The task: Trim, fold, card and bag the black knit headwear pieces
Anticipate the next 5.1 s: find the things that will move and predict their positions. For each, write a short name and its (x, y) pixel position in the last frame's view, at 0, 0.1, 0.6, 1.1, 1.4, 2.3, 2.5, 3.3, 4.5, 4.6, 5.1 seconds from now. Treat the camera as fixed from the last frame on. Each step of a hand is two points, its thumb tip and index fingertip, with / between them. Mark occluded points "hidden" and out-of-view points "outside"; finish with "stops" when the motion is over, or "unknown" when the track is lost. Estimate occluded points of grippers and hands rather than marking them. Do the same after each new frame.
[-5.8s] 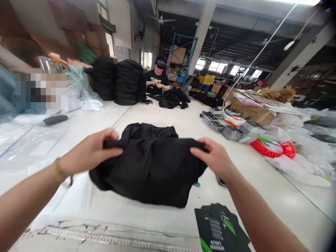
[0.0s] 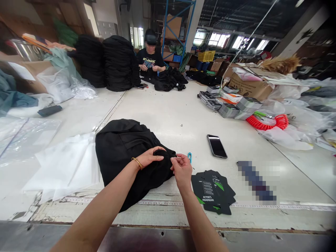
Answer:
blue thread snips: (190, 158) (190, 158) (190, 158) (193, 161) (195, 161) (169, 165) (168, 163) (167, 161) (181, 161) (177, 161) (191, 156)
left hand: (164, 158)/(166, 152) (164, 158)/(167, 151) (163, 157)/(166, 150) (163, 159)/(164, 153) (162, 162)/(164, 153) (160, 164)/(164, 154) (160, 164)/(165, 154) (160, 164)/(165, 154) (158, 162)/(165, 151) (158, 162)/(165, 151) (165, 160)/(165, 153)
right hand: (172, 157)/(175, 155) (170, 159)/(173, 154) (181, 157)/(177, 154) (197, 165)/(188, 163) (197, 162)/(194, 163) (166, 165)/(167, 163) (166, 164)/(167, 163) (166, 163)/(167, 163) (173, 159)/(175, 159) (168, 161)/(172, 157) (183, 156)/(184, 155)

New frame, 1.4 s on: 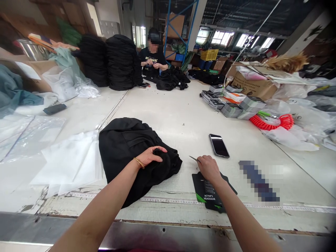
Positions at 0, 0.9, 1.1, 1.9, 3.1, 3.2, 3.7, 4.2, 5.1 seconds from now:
blue thread snips: (197, 160) (170, 163) (170, 162) (169, 159) (183, 159) (179, 159) (193, 155) (189, 154) (190, 155)
left hand: (164, 160)/(166, 152) (162, 162)/(167, 152) (162, 162)/(167, 152) (162, 161)/(167, 152) (160, 160)/(167, 149) (160, 160)/(167, 149) (167, 158)/(167, 151) (168, 157)/(167, 151) (161, 145)/(164, 145)
right hand: (199, 161)/(196, 162) (168, 163)/(169, 161) (168, 162)/(169, 161) (168, 161)/(169, 162) (175, 157)/(177, 157) (170, 159)/(174, 156) (186, 154)/(186, 154) (189, 159)/(190, 150) (166, 174)/(169, 171)

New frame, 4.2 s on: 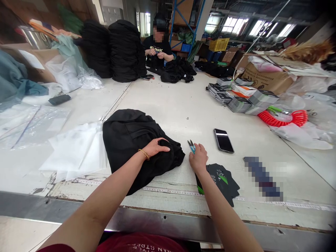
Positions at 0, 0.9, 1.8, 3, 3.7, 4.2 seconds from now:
left hand: (171, 149)/(170, 144) (164, 137)/(167, 138) (164, 135)/(165, 142) unknown
right hand: (192, 152)/(193, 144) (168, 166)/(171, 163) (169, 169)/(172, 166) (136, 189)/(137, 166) (133, 197)/(130, 176) (138, 208)/(131, 202)

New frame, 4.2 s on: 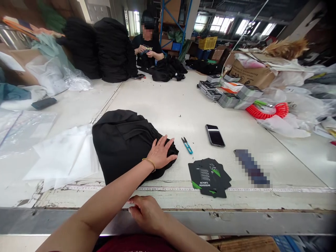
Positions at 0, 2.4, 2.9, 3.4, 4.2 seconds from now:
stack of black knit headwear: (130, 146) (136, 147) (133, 149) (138, 132) (139, 133)
right hand: (132, 209)/(125, 203) (180, 146)/(182, 139) (167, 163)/(171, 152) (169, 141)/(171, 134) (168, 147)/(167, 141)

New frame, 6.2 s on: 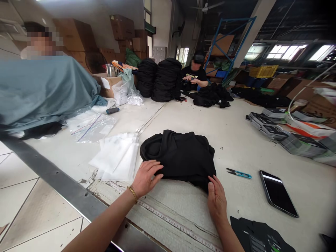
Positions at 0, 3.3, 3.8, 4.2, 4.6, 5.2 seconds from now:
stack of black knit headwear: (178, 157) (184, 147) stops
black knit headwear piece: hidden (191, 194) (172, 209) (171, 214) (171, 209) (166, 210)
left hand: (160, 174)/(162, 166) (155, 154)/(154, 151) (137, 225)/(144, 222) (121, 211)/(128, 205) (134, 186)/(137, 181) (134, 188)/(126, 198)
right hand: (210, 184)/(208, 177) (261, 187)/(253, 180) outside outside (217, 207)/(215, 210) (191, 209)/(187, 194)

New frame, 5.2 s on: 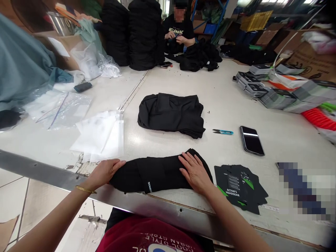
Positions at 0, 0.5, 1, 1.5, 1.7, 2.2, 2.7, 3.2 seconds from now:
black knit headwear piece: (159, 173) (166, 171) (176, 167) (179, 165) (178, 169) (179, 171) (178, 171) (181, 175)
left hand: (125, 162)/(120, 171) (168, 160)/(171, 163) (162, 172)/(156, 174) (169, 165)/(174, 159) (163, 156)/(167, 165) (175, 160)/(169, 149) (179, 156)/(167, 160) (188, 177)/(189, 163)
right hand: (181, 167)/(178, 156) (138, 194)/(134, 183) (183, 171)/(180, 172) (175, 194)/(174, 178) (186, 180)/(183, 179) (188, 173)/(189, 168) (188, 165)/(189, 167) (189, 167)/(191, 160)

